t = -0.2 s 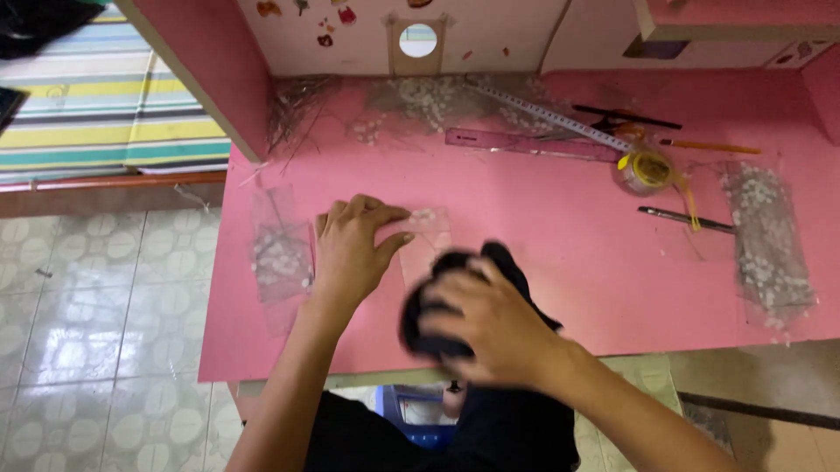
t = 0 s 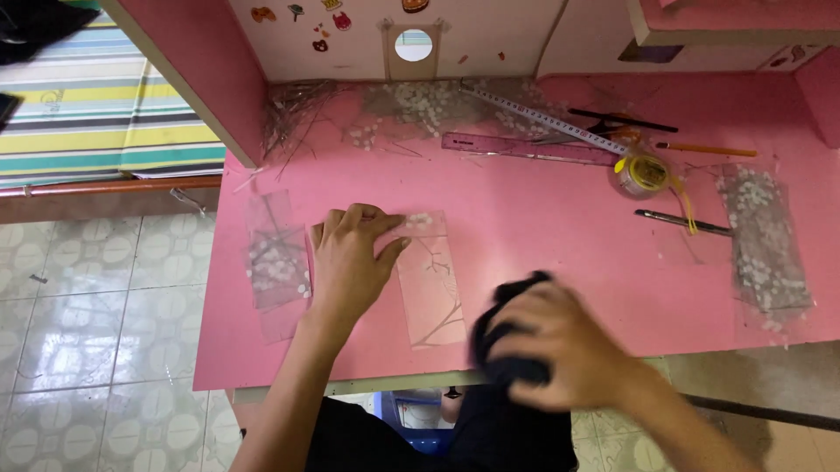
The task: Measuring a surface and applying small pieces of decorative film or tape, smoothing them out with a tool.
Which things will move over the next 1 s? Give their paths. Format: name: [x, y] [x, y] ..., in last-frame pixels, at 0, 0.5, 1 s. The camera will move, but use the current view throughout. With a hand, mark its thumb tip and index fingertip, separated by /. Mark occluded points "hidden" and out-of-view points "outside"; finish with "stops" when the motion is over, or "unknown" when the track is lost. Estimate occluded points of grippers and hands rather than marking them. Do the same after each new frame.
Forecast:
black cloth: [514, 334] [558, 231] [564, 242]
left hand: [405, 240]/[401, 217] [440, 307]/[431, 259] [435, 308]/[433, 258]
right hand: [504, 379]/[491, 355] [534, 221]/[545, 202] [533, 157]/[511, 147]

